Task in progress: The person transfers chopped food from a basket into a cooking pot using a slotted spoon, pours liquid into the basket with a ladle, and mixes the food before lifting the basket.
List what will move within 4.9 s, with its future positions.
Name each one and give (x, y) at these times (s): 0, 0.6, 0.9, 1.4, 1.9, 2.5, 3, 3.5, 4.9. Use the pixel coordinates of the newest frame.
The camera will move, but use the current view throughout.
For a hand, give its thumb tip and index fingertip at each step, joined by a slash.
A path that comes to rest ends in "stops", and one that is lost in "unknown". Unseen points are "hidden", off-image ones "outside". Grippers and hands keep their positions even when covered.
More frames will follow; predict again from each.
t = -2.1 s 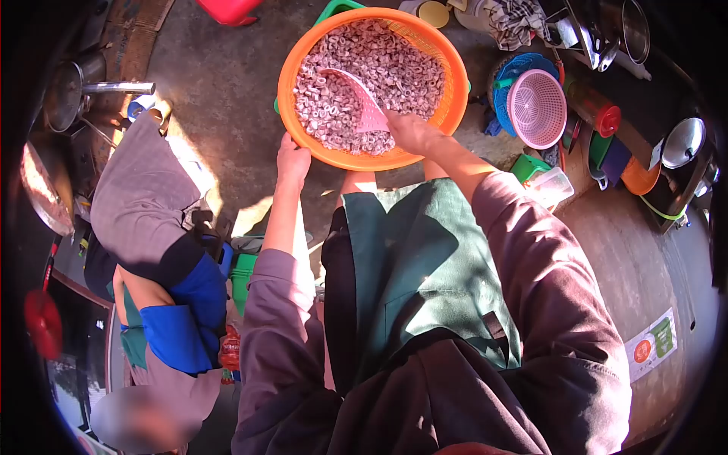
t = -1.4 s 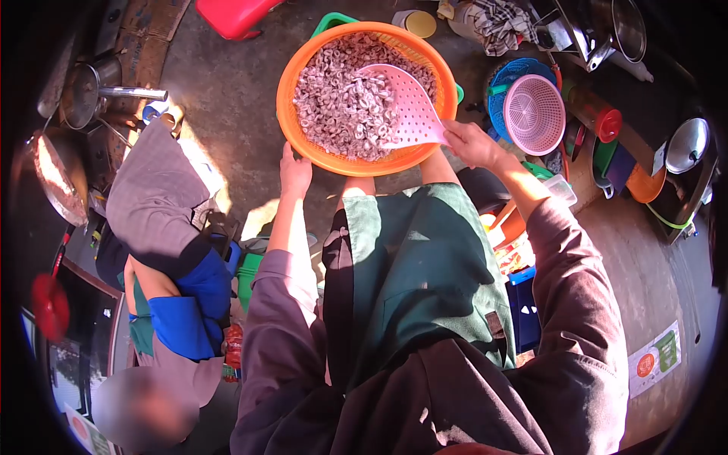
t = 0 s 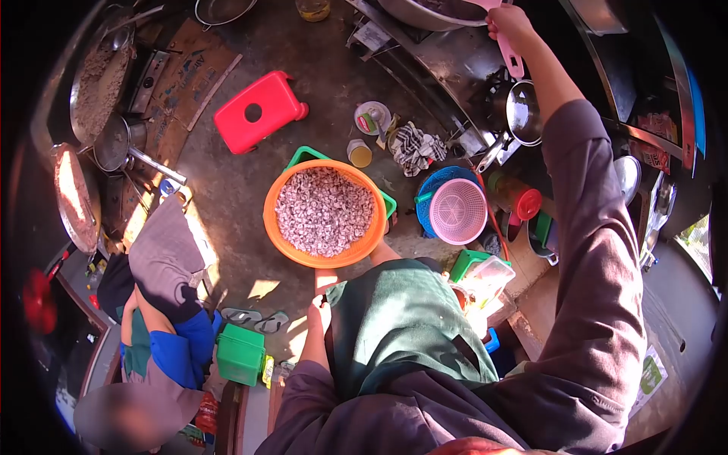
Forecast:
pink slotted spoon: (491, 9) (481, 27) (352, 163) (350, 211) (352, 234) (336, 236) (340, 229) (348, 234) (463, 129)
left hand: (324, 303)/(320, 296) (333, 304)/(328, 296) (313, 287)/(308, 279) (278, 237)/(265, 224) (278, 235)/(267, 223) (275, 237)/(268, 224) (275, 236)/(267, 221) (280, 251)/(270, 238) (350, 100)/(375, 85)
right hand: (486, 15)/(484, 15) (488, 32)/(487, 5) (387, 210)/(381, 186) (368, 240)/(367, 222) (360, 260)/(363, 251) (350, 260)/(346, 252) (356, 246)/(352, 242) (370, 256)/(364, 255) (497, 174)/(476, 165)

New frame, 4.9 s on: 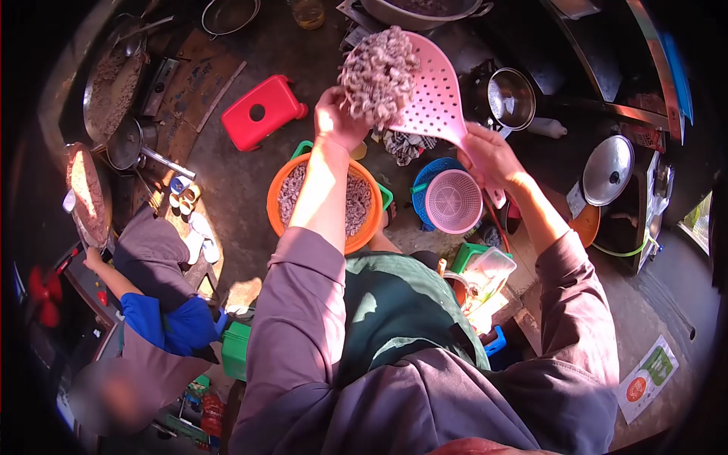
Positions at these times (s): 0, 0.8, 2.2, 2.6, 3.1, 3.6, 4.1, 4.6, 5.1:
pink slotted spoon: (432, 100) outside (310, 216) (309, 183) (313, 186) (339, 210) (330, 217) (334, 221) (341, 214)
left hand: (337, 87)/(358, 73) (307, 275)/(312, 271) (286, 239)/(277, 230) (289, 238)/(280, 230) (291, 240)/(281, 230) (289, 238)/(280, 229) (289, 238)/(283, 229) (291, 240)/(282, 229) (289, 243)/(277, 234)
right hand: (466, 136)/(449, 132) (456, 14)/(458, 4) (337, 233)/(325, 220) (338, 196)/(323, 180) (342, 205)/(332, 185) (361, 234)/(357, 219) (348, 231)/(347, 224) (348, 226)/(348, 223) (362, 219)/(361, 215)

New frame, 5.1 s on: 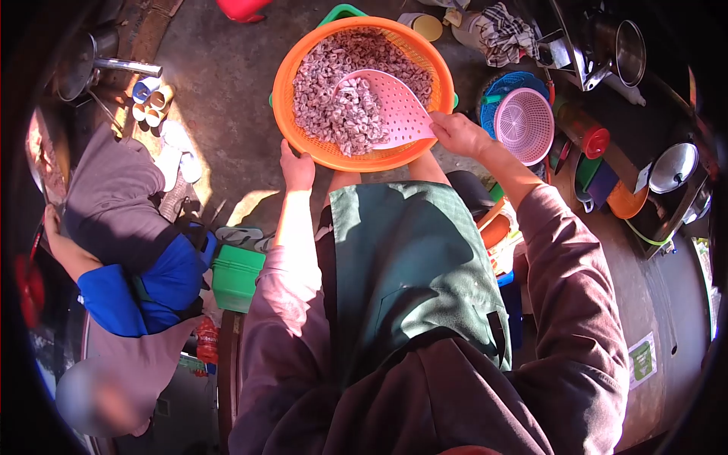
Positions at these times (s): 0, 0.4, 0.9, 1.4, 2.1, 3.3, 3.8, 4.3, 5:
pink slotted spoon: (398, 114) (432, 104) hidden hidden outside (355, 81) (366, 98) (370, 118) (399, 115)
left hand: (303, 150)/(283, 138) (291, 115)/(317, 102) unknown
right hand: (433, 128)/(430, 120) (480, 136)/(474, 132) unknown

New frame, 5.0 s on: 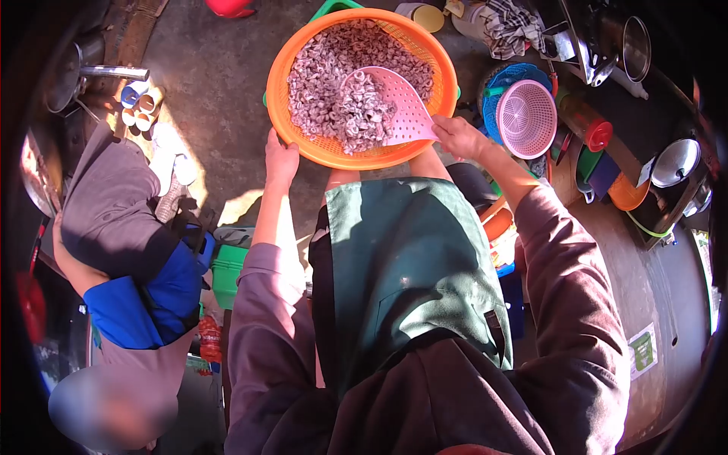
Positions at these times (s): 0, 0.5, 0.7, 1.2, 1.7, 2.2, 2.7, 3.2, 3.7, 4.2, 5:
pink slotted spoon: (403, 111) (449, 132) (466, 138) (600, 91) hidden hidden hidden hidden (462, 69) (319, 96) (385, 114)
left hand: (294, 142)/(278, 128) (316, 153)/(300, 140) (325, 131)/(329, 125) outside unknown
right hand: (435, 128)/(433, 130) (492, 163)/(493, 174) (510, 174)/(511, 185) (629, 155)/(613, 164) unknown

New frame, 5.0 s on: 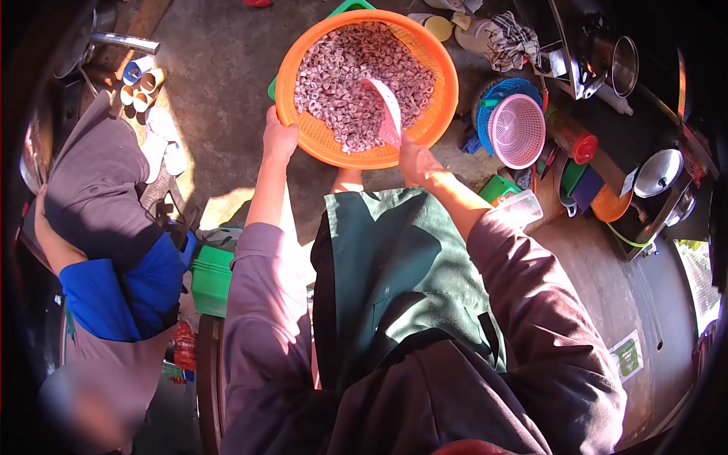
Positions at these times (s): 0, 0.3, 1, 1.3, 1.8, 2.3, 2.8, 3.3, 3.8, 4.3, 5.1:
pink slotted spoon: (389, 114) (360, 109) (368, 116) (406, 119) (568, 99) hidden hidden (465, 68) (373, 85) (343, 116) (387, 178)
orange long-handled ladle: hidden hidden hidden hidden (507, 248) (507, 248) (507, 248) (507, 248) (507, 248) (507, 248) (486, 257)
left hand: (294, 123)/(277, 106) (291, 130)/(277, 110) (289, 132)/(274, 112) (286, 127)/(273, 113) outside unknown
right hand: (406, 149)/(405, 143) (380, 137)/(373, 129) (395, 135)/(392, 138) (438, 154)/(435, 161) (588, 171)/(573, 176) unknown

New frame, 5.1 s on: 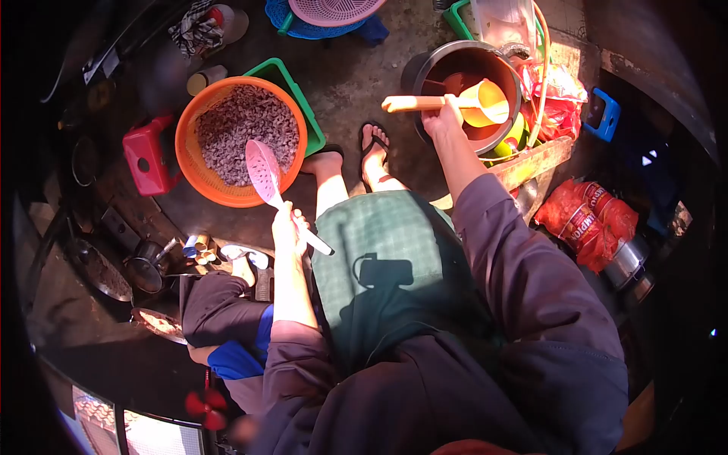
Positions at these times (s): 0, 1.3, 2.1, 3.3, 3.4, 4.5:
pink slotted spoon: (268, 180) (244, 216) (234, 228) (235, 213) (236, 210) (230, 216)
orange long-handled ladle: (469, 104) (291, 147) (191, 201) (257, 148) (392, 94) (326, 111)
left hand: (286, 202)/(291, 203) (270, 242)/(275, 231) (262, 246)/(267, 234) (260, 235)/(266, 224) (261, 233)/(266, 222) (254, 231)/(259, 225)
right hand: (447, 92)/(442, 95) (389, 183)/(395, 168) (296, 182)/(291, 168) (372, 174)/(370, 154) (437, 171)/(451, 156) (413, 166)/(419, 152)

